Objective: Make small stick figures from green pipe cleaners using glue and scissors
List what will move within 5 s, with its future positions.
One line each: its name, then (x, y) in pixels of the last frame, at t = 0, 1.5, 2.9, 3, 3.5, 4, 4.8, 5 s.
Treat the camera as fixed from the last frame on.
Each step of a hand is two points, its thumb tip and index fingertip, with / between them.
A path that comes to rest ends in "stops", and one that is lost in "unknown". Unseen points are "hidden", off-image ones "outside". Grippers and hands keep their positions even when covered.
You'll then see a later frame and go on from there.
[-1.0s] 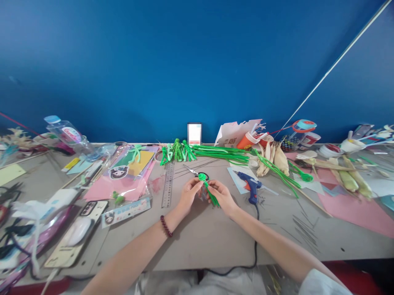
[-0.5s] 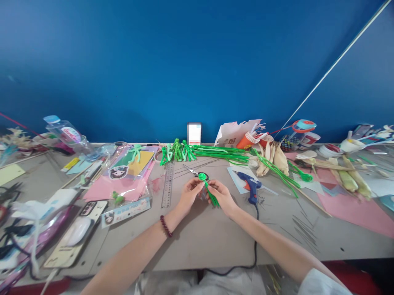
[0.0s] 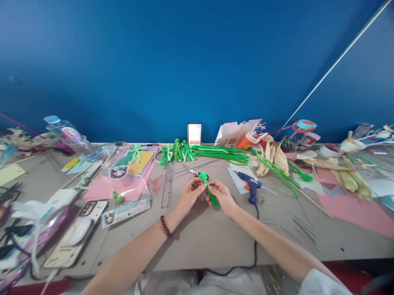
green pipe cleaner figure with round head: (209, 189) (211, 188) (220, 180) (220, 180) (219, 181) (216, 183) (212, 184) (213, 185)
left hand: (206, 185)/(204, 183) (200, 180)/(201, 178) (192, 176)/(193, 180) (188, 174)/(191, 178) (197, 177)/(197, 177) (200, 180)/(200, 181) (204, 183)/(203, 185) (207, 186)/(206, 189)
right hand: (208, 186)/(208, 186) (210, 183)/(210, 183) (220, 177)/(221, 178) (221, 177)/(222, 178) (219, 178)/(219, 178) (216, 180)/(216, 180) (213, 182)/(212, 182) (214, 181)/(213, 181)

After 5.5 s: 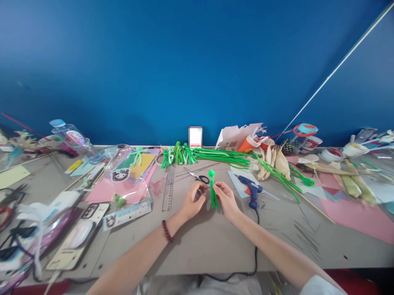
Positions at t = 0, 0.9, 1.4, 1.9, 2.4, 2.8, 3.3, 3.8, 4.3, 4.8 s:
green pipe cleaner figure with round head: (212, 189) (202, 189) (199, 188) (197, 188) (200, 189) (203, 187) (199, 182) (198, 182) (197, 185) (197, 186)
long green pipe cleaner: hidden hidden hidden hidden (238, 149) (259, 168) (248, 175) (247, 177) (245, 179) (242, 181)
left hand: (209, 192)/(209, 190) (202, 186)/(205, 189) (202, 185)/(203, 189) (201, 185)/(202, 187) (202, 186)/(204, 190) (202, 189)/(206, 184) (200, 185)/(204, 183) (200, 184)/(201, 187) (202, 184)/(199, 185) (203, 185)/(202, 184)
right hand: (214, 186)/(213, 187) (211, 188)/(213, 190) (220, 162)/(219, 163) (215, 158)/(213, 160) (213, 147)/(212, 148) (228, 162)/(224, 164) (223, 171)/(218, 173) (218, 177)/(214, 180) (218, 178)/(214, 182) (221, 180)/(213, 184)

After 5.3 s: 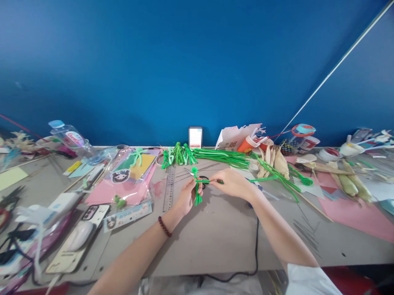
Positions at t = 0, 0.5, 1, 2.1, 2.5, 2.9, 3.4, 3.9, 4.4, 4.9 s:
green pipe cleaner figure with round head: (197, 185) (196, 185) (197, 186) (195, 186) (195, 186) (195, 185) (194, 185) (200, 185) (205, 188) (198, 181)
long green pipe cleaner: (239, 181) (230, 190) (228, 193) (228, 194) (228, 194) (228, 194) (228, 190) (234, 184) (233, 179) (226, 186)
left hand: (199, 181)/(201, 181) (198, 180)/(198, 186) (200, 182)/(200, 185) (193, 176)/(198, 187) (194, 178)/(197, 189) (194, 178)/(196, 188) (194, 177)/(195, 187) (201, 182)/(198, 194) (206, 193)/(200, 200) (198, 180)/(195, 190)
right hand: (213, 182)/(209, 185) (207, 183)/(204, 186) (203, 186)/(202, 189) (203, 186)/(203, 189) (204, 186)/(204, 188) (203, 186)/(203, 189) (204, 183)/(204, 187) (209, 178)/(204, 182) (208, 182)/(208, 185) (202, 186)/(202, 191)

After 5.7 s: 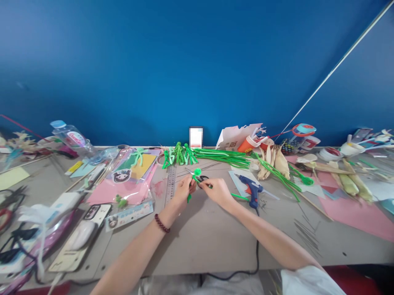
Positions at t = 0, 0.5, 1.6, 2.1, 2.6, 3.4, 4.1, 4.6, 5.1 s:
green pipe cleaner figure with round head: (193, 184) (197, 183) (196, 184) (191, 184) (197, 189) (190, 183) (199, 180) (201, 183) (204, 196)
long green pipe cleaner: (224, 193) (228, 184) (227, 186) (222, 191) (230, 184) (220, 188) (231, 177) (230, 175) (234, 174)
left hand: (194, 178)/(190, 187) (198, 178)/(200, 188) (200, 180)/(198, 189) (193, 175)/(191, 186) (200, 181)/(199, 192) (192, 174)/(195, 184) (192, 173)/(194, 174) (197, 177)/(196, 177) (205, 189)/(206, 188)
right hand: (202, 183)/(201, 189) (208, 175)/(203, 177) (206, 176)/(204, 180) (200, 186)/(196, 189) (206, 178)/(204, 181) (202, 185)/(200, 188) (210, 174)/(208, 176) stops

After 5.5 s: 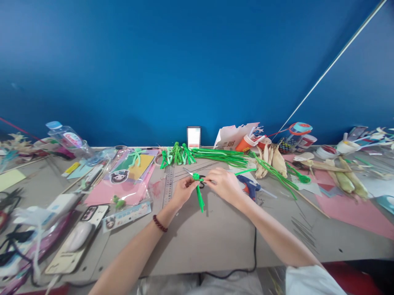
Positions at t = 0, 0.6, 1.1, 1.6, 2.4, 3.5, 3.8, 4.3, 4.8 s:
green pipe cleaner figure with round head: (199, 191) (199, 191) (198, 191) (198, 194) (194, 185) (196, 189) (201, 185) (204, 188) (206, 188)
left hand: (201, 182)/(200, 183) (199, 182)/(199, 184) (201, 183)/(199, 185) (200, 184)/(200, 187) (194, 177)/(194, 180) (196, 180)/(195, 183) (196, 180)/(197, 179) (197, 179)/(201, 181) (199, 182)/(203, 182)
right hand: (206, 179)/(204, 184) (207, 180)/(205, 182) (207, 181)/(206, 184) (208, 179)/(206, 181) (206, 181)/(203, 184) (207, 180)/(206, 183) (210, 176)/(208, 179) (205, 179)/(201, 171) (204, 179)/(202, 181)

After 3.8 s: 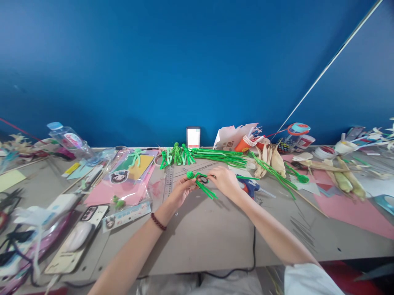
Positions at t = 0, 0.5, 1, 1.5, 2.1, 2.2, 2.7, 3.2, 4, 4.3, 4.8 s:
green pipe cleaner figure with round head: (201, 185) (203, 188) (206, 188) (205, 186) (212, 186) (211, 186) (208, 192) (207, 190) (203, 192) (204, 196) (202, 192)
long green pipe cleaner: (230, 177) (226, 174) (227, 173) (228, 173) (233, 170) (233, 169) (226, 174) stops
left hand: (196, 180)/(196, 179) (197, 179)/(200, 181) (199, 182)/(203, 182) (193, 176)/(199, 177) (186, 175)/(184, 167) (188, 176)/(180, 163) (202, 184)/(203, 182) (201, 183)/(201, 183) (201, 183)/(200, 186) stops
right hand: (209, 176)/(208, 179) (204, 179)/(200, 171) (204, 179)/(202, 181) (204, 178)/(201, 179) (209, 174)/(207, 177) (210, 174)/(207, 177) (204, 184)/(202, 183) (204, 181)/(202, 178) (203, 183)/(204, 186) (206, 180)/(205, 184) (205, 184)/(204, 187)

